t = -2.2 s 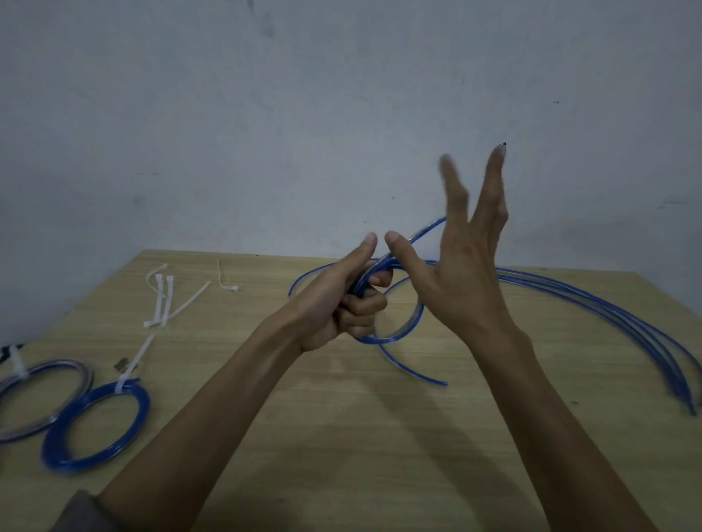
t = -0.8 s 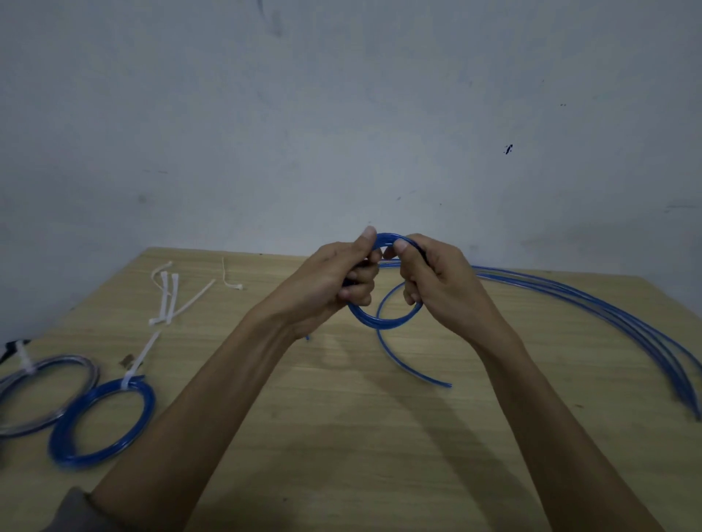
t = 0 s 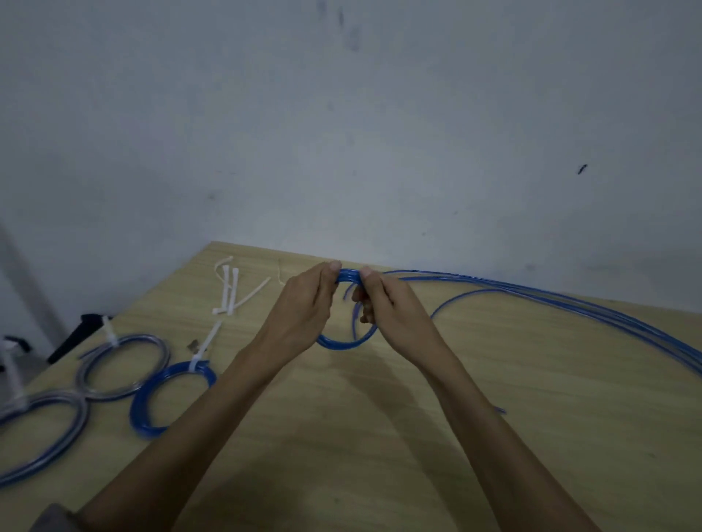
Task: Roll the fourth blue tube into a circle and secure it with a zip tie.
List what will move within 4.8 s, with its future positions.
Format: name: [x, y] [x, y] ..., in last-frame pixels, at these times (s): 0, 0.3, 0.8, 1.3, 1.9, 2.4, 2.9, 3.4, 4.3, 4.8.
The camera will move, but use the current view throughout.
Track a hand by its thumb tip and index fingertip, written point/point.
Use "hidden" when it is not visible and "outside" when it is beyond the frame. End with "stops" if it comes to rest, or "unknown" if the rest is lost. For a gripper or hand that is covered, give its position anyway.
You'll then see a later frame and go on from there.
blue tube: [347, 308] [277, 317] [232, 308] [228, 299] [250, 303] [275, 331] [277, 332] [280, 360] [275, 365] [275, 366]
white zip tie: [280, 275] [278, 275] [275, 275] [286, 262] [281, 313] [261, 266] [256, 273] [266, 302] [273, 324] [271, 326]
left hand: [337, 261]/[334, 295] [276, 270]/[279, 297] [223, 269]/[219, 299] [204, 264]/[220, 287] [227, 266]/[235, 288] [270, 279]/[287, 291] [264, 287]/[284, 291] [266, 309]/[268, 295] [271, 304]/[282, 315] [265, 320]/[266, 327]
right hand: [364, 268]/[355, 300] [288, 270]/[289, 302] [291, 273]/[294, 276] [289, 261]/[284, 264] [268, 308]/[268, 310] [277, 297]/[273, 289] [285, 293]/[283, 296] [286, 329]/[279, 322] [275, 323]/[277, 324] [272, 323]/[274, 327]

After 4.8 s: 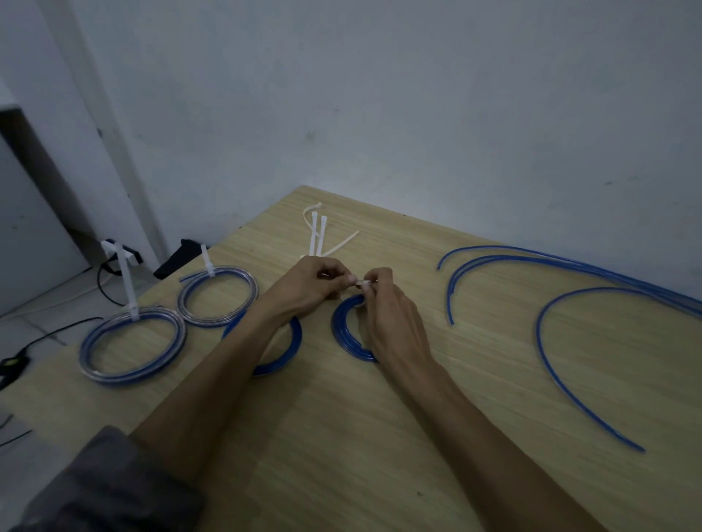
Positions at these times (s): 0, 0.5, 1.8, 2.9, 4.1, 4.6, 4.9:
white zip tie: [361, 284] [362, 284] [378, 294] [367, 281] [372, 275] [368, 277] [366, 278]
left hand: [355, 277]/[354, 284] [357, 275]/[362, 277] [363, 255]/[361, 259] [322, 324]/[300, 321] [343, 298]/[358, 289] [353, 296]/[353, 279] [367, 287]/[370, 278]

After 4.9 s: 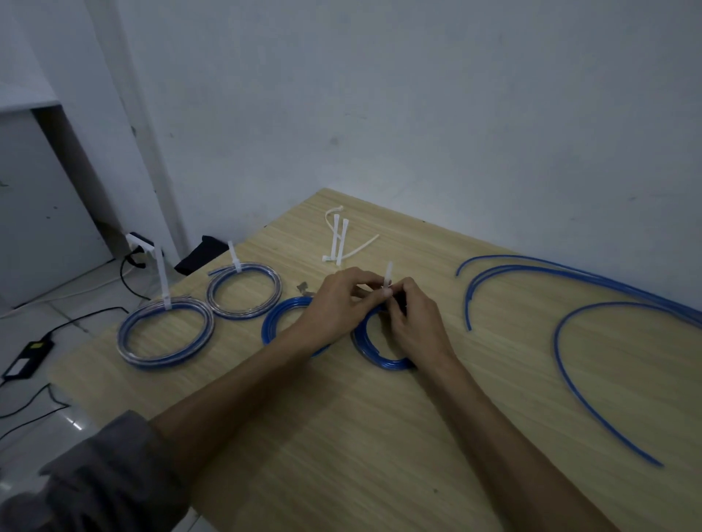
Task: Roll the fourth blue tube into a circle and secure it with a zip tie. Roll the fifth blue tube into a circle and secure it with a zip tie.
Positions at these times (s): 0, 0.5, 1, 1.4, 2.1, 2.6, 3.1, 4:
blue tube: [382, 335] [382, 336] [398, 319] [394, 317] [395, 319] [382, 325] [331, 239] [288, 252]
white zip tie: [388, 280] [374, 273] [420, 265] [397, 254] [415, 263] [389, 262] [310, 206] hidden
left hand: [389, 289]/[392, 280] [372, 267]/[375, 274] [386, 282]/[388, 300] [381, 271]/[393, 297] [398, 276]/[392, 259] [387, 265]/[387, 267] [305, 195]/[310, 204] [322, 235]/[311, 236]
right hand: [384, 291]/[385, 298] [379, 292]/[381, 299] [409, 277]/[409, 284] [397, 270]/[397, 278] [402, 276]/[402, 283] [384, 282]/[385, 289] [364, 282]/[384, 257] [391, 291]/[388, 284]

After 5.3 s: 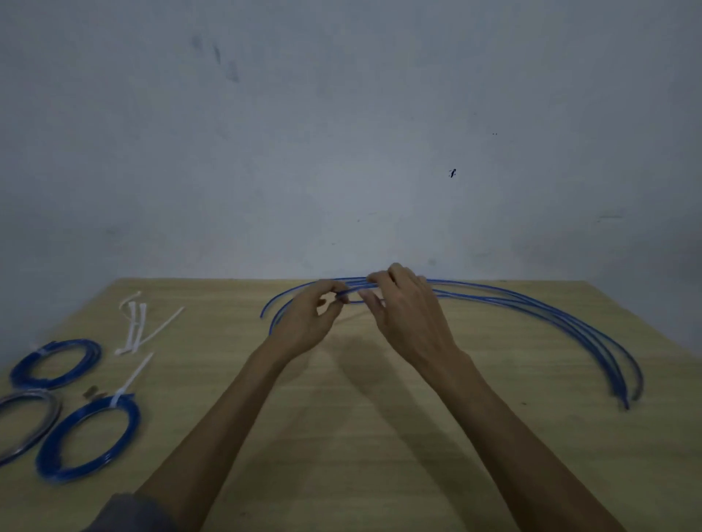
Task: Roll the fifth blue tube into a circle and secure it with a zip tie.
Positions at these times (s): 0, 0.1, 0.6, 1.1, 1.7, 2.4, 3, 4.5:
translucent blue tube: [406, 291] [403, 288] [374, 311] [365, 298] [332, 283] [354, 300] [310, 255] [336, 293]
left hand: [338, 302]/[346, 299] [336, 301]/[339, 297] [316, 309]/[298, 315] [284, 256]/[277, 281] [273, 237]/[282, 249] [338, 247]/[358, 246] [277, 216]/[281, 226] [368, 312]/[356, 334]
right hand: [367, 288]/[375, 287] [379, 283]/[389, 286] [427, 307]/[432, 329] [449, 320]/[452, 337] [389, 314]/[377, 310] [338, 286]/[335, 312] [314, 318]/[339, 262] [384, 270]/[372, 260]

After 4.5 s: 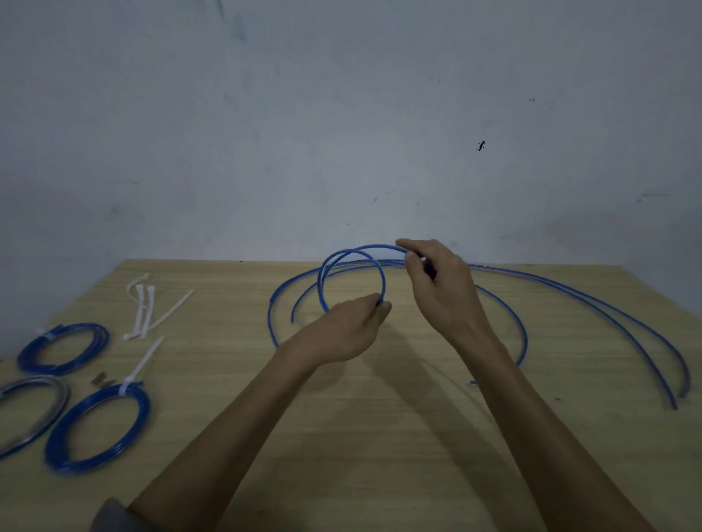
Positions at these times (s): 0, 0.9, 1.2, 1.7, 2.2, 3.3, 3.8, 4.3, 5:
translucent blue tube: [353, 276] [347, 281] [343, 268] [342, 268] [289, 252] [364, 278] [366, 295] [367, 327] [368, 284]
left hand: [392, 299]/[378, 323] [373, 233]/[396, 280] [370, 215]/[377, 281] [358, 222]/[377, 271] [253, 187]/[249, 207] [328, 214]/[319, 256] [341, 212]/[320, 267] [369, 272]/[364, 290] [341, 229]/[337, 254]
right hand: [411, 253]/[397, 241] [366, 273]/[355, 301] [365, 254]/[345, 272] [359, 258]/[345, 278] [345, 299]/[343, 320] [401, 238]/[382, 215] [392, 242]/[375, 246] [368, 269]/[372, 294] [412, 239]/[384, 259]

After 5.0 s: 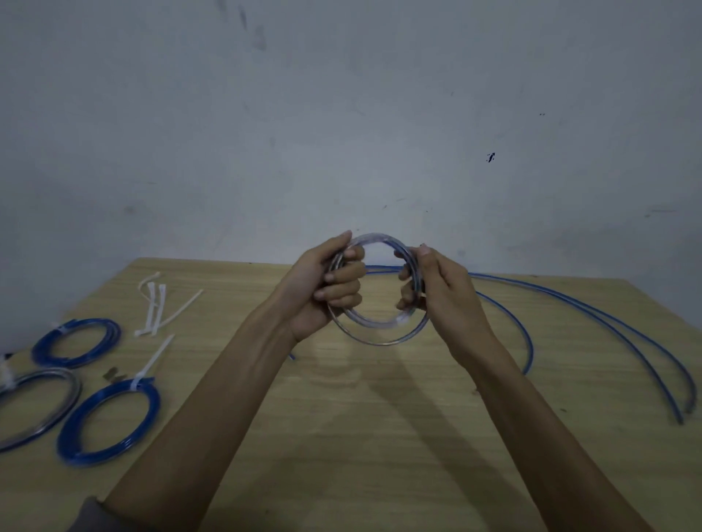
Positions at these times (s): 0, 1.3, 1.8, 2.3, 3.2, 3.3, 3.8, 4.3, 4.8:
translucent blue tube: [378, 289] [381, 332] [384, 327] [353, 335] [146, 330] [124, 326] [96, 311] [107, 313] [247, 270]
white zip tie: [159, 309] [159, 309] [159, 309] [159, 309] [159, 309] [159, 309] [157, 326] [166, 291] [269, 227]
left hand: [354, 235]/[350, 258] [391, 263]/[369, 304] [381, 281]/[360, 293] [349, 277]/[355, 315] [125, 286]/[125, 319] [94, 283]/[101, 319] [64, 282]/[71, 312] [67, 286]/[87, 311] [213, 258]/[233, 269]
right hand: [423, 247]/[394, 265] [386, 278]/[392, 308] [396, 261]/[376, 277] [359, 281]/[356, 294] [162, 272]/[154, 289] [171, 268]/[159, 283] [146, 327]/[165, 337] [185, 310]/[191, 326] [300, 250]/[299, 262]

